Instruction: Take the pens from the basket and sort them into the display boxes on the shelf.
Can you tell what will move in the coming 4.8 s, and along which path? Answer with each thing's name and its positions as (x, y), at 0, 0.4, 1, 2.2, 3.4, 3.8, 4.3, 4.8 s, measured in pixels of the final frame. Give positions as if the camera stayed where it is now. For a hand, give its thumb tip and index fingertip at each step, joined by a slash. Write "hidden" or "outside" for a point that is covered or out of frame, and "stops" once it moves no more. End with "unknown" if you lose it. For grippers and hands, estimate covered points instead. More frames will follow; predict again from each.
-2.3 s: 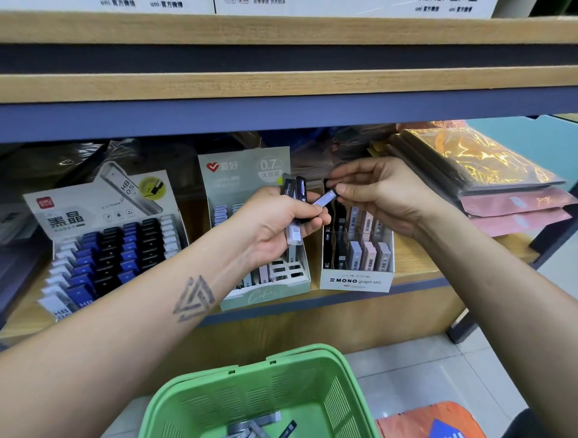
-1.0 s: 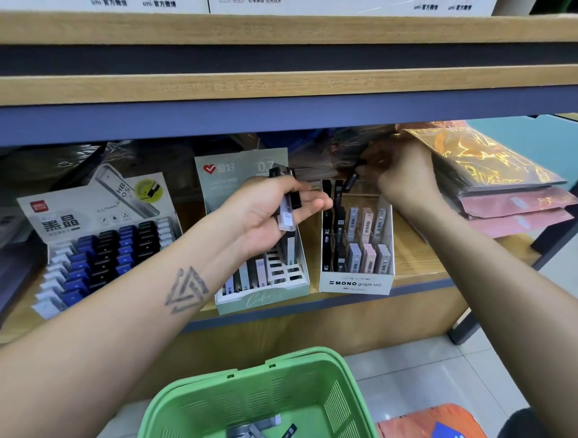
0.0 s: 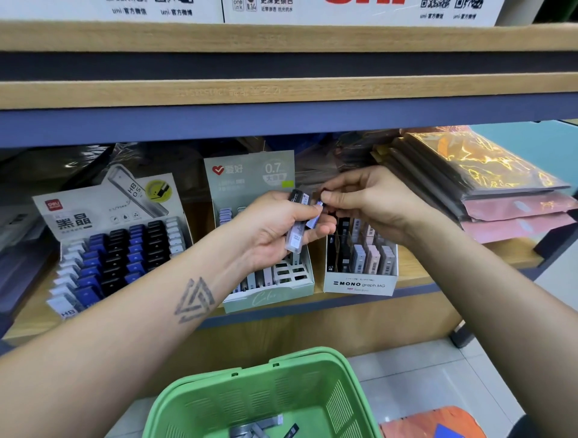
small bunch of dark lead cases: (297, 212) (265, 192) (217, 198) (289, 204) (304, 206) (306, 206) (262, 188) (195, 192)
black lead case: (315, 215) (306, 213) (269, 209) (354, 176) (354, 194) hidden hidden hidden
grey HB 0.5 lead case: (296, 228) (264, 217) (213, 225) (290, 217) (305, 215) (313, 207) (306, 201) (235, 239)
left hand: (320, 213)/(324, 211) (287, 199)/(289, 195) (243, 200)/(247, 200) (305, 191)/(309, 191) (317, 195)/(326, 196) (320, 206)/(331, 207) (279, 204)/(289, 200) (208, 212)/(215, 203)
right hand: (325, 196)/(324, 189) (308, 219)/(312, 210) (285, 195)/(281, 182) (368, 165)/(365, 153) (368, 183)/(358, 182) (336, 174)/(332, 173) (333, 203)/(315, 199) (229, 246)/(214, 207)

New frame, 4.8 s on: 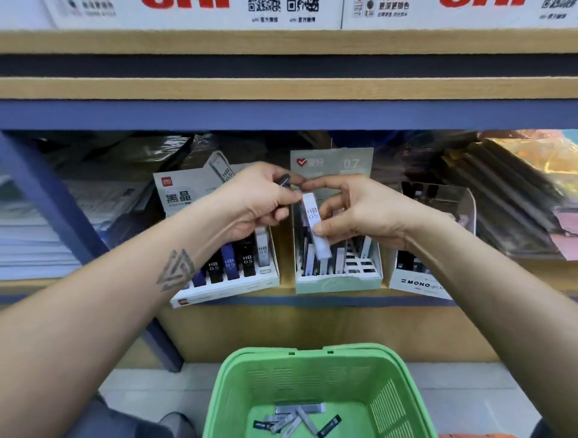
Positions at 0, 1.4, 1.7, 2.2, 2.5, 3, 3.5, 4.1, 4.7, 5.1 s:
black lead case: hidden (248, 221) (308, 198) (404, 199) (431, 204) (449, 201) (437, 181) (417, 193) hidden hidden
left hand: (293, 200)/(298, 192) (256, 229)/(256, 194) (309, 220)/(304, 190) (384, 198)/(386, 191) (414, 211)/(418, 197) (421, 199)/(428, 186) (388, 226)/(396, 228) (386, 224)/(394, 226) (382, 239)/(388, 239) (293, 365)/(299, 363)
right hand: (312, 231)/(299, 195) (269, 213)/(255, 201) (321, 205)/(318, 187) (419, 214)/(419, 199) (443, 224)/(444, 201) (447, 199)/(449, 183) (445, 172)/(447, 160) (423, 189)/(416, 180) (416, 220)/(400, 217) (343, 358)/(336, 358)

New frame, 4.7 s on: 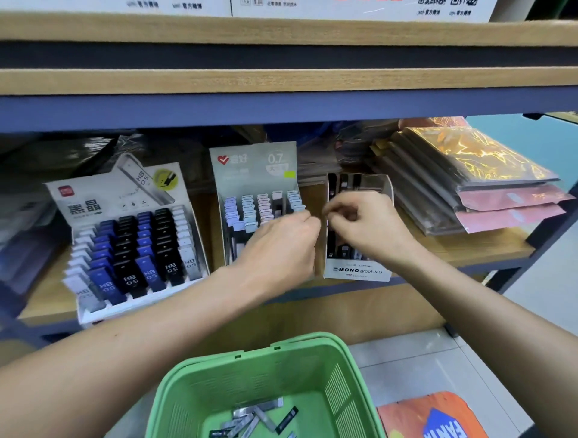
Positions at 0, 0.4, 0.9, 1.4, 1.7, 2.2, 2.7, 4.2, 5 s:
bunch of pastel and black lead cases: (244, 424) (244, 424) (244, 424) (244, 424) (246, 436) (254, 428) outside outside outside
left hand: (304, 236)/(311, 235) (230, 377)/(237, 373) outside/(219, 434) outside outside outside/(232, 426) outside outside outside
right hand: (337, 213)/(322, 212) (282, 360)/(276, 361) outside/(281, 427) outside/(277, 436) outside (261, 433)/(267, 423) outside outside outside

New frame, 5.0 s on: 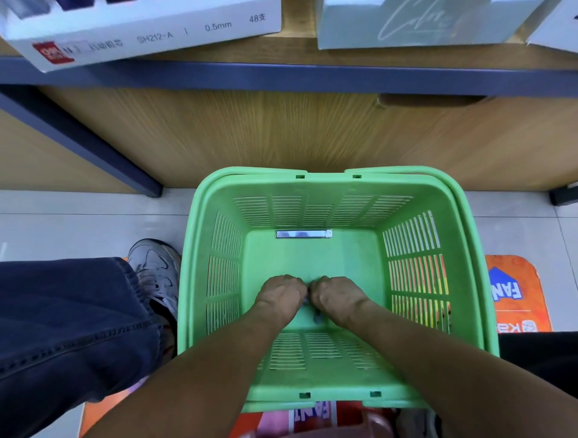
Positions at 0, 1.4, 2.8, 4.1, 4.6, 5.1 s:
long lead case with white cap: (303, 234) (303, 234) (380, 185) hidden hidden outside
bunch of pastel and black lead cases: (310, 299) (292, 261) (347, 102) hidden hidden hidden
left hand: (294, 295)/(297, 292) (302, 279)/(299, 265) (362, 168)/(365, 149) unknown
right hand: (320, 306)/(318, 289) (309, 259)/(311, 249) (445, 131)/(447, 112) unknown

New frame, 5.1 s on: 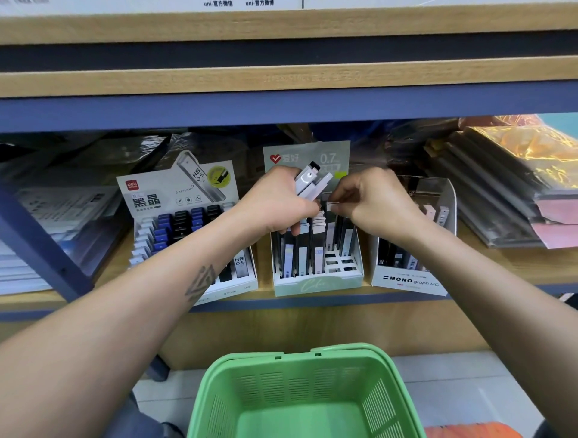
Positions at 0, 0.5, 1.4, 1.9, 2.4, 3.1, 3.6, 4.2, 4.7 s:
bunch of pastel and black lead cases: (312, 182) (307, 171) (367, 212) (375, 202) (398, 200) (391, 191) (384, 191) (371, 193) (376, 187)
pink lead case: hidden (316, 173) (380, 222) (403, 210) (423, 211) (432, 186) (422, 192) hidden hidden
light grey lead case: hidden hidden hidden hidden hidden (413, 186) (404, 188) (417, 194) (435, 209)
left hand: (313, 208)/(309, 203) (320, 203)/(311, 201) (397, 233)/(397, 226) (402, 223)/(399, 214) (425, 220)/(418, 213) (411, 200)/(404, 198) (403, 203)/(397, 200) (400, 199)/(400, 202) (405, 198)/(402, 200)
right hand: (333, 205)/(328, 203) (344, 187)/(329, 175) (399, 211)/(392, 203) (439, 194)/(428, 181) (449, 199)/(447, 189) (450, 174)/(442, 165) (434, 188)/(424, 180) (422, 192)/(421, 187) (422, 221)/(411, 187)

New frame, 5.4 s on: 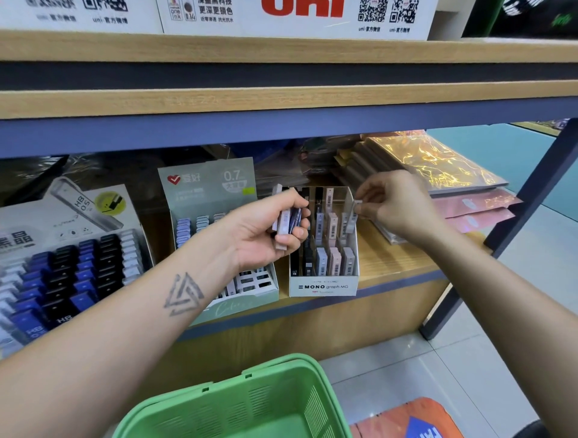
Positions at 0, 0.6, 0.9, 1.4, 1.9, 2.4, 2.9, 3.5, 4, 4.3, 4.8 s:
bunch of pastel and black lead cases: (286, 217) (289, 220) (290, 221) (280, 222) (277, 206) (272, 196) (260, 202) (263, 198) (263, 200) (264, 200) (272, 204)
light grey lead case: (353, 217) (345, 231) stops
black lead case with blue label: hidden hidden (307, 222) (315, 211) (317, 207) (312, 193) (323, 188) (319, 199) (318, 199) (318, 199) hidden
left hand: (311, 207)/(308, 217) (318, 215)/(313, 224) (322, 218)/(316, 226) (307, 215)/(311, 225) (304, 222)/(298, 214) (299, 202)/(293, 201) (277, 192)/(279, 194) (282, 186)/(284, 193) (282, 185)/(284, 199) (283, 185)/(290, 201) (288, 181)/(286, 204)
right hand: (354, 208)/(355, 200) (350, 219)/(347, 216) (343, 208)/(336, 202) (331, 203)/(326, 193) (332, 213)/(326, 196) (332, 182)/(333, 170) (333, 171)/(325, 161) (330, 194)/(322, 193) (324, 193)/(322, 192) (328, 189)/(323, 191) (291, 191)/(284, 183)

